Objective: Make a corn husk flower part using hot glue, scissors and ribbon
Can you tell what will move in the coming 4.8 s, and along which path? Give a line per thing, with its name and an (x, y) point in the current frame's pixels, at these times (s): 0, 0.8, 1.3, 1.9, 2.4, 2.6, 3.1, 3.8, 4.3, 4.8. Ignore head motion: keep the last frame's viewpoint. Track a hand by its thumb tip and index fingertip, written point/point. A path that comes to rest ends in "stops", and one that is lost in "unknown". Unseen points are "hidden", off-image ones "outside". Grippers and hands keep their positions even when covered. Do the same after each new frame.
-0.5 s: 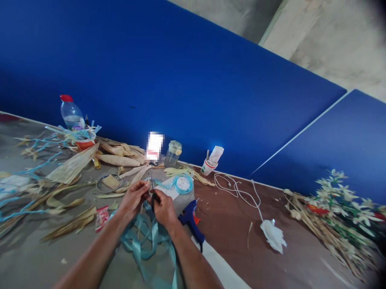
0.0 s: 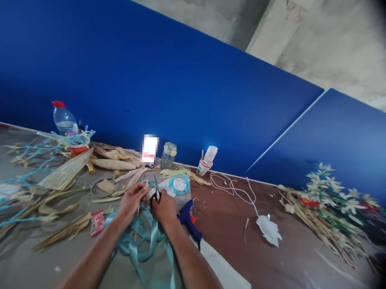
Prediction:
black-handled scissors: (157, 193) (149, 208) (154, 207) stops
small corn husk piece: (147, 184) (150, 186) (153, 187) (158, 190) (155, 191) (159, 189) (182, 183) (174, 185) (159, 188) (158, 189)
light blue ribbon spool: (179, 185) (179, 185) (179, 185) (179, 185) (179, 185) (179, 185) (180, 183) (174, 185) (159, 193) (160, 195)
left hand: (150, 187)/(147, 190) (153, 188)/(151, 188) (155, 190)/(153, 189) (157, 192)/(155, 194) (159, 194)/(157, 194) (159, 194)/(157, 194) (158, 193)/(157, 196) (161, 194)/(160, 196) (160, 192)/(155, 184) (158, 191)/(157, 186)
right hand: (154, 199)/(159, 191) (150, 201)/(156, 197) (156, 193)/(154, 193) (158, 191)/(155, 187) (156, 190)/(155, 190) (162, 186)/(163, 187) (180, 183)/(179, 186) (173, 184)/(171, 185) (161, 188)/(161, 188) (160, 189)/(161, 190)

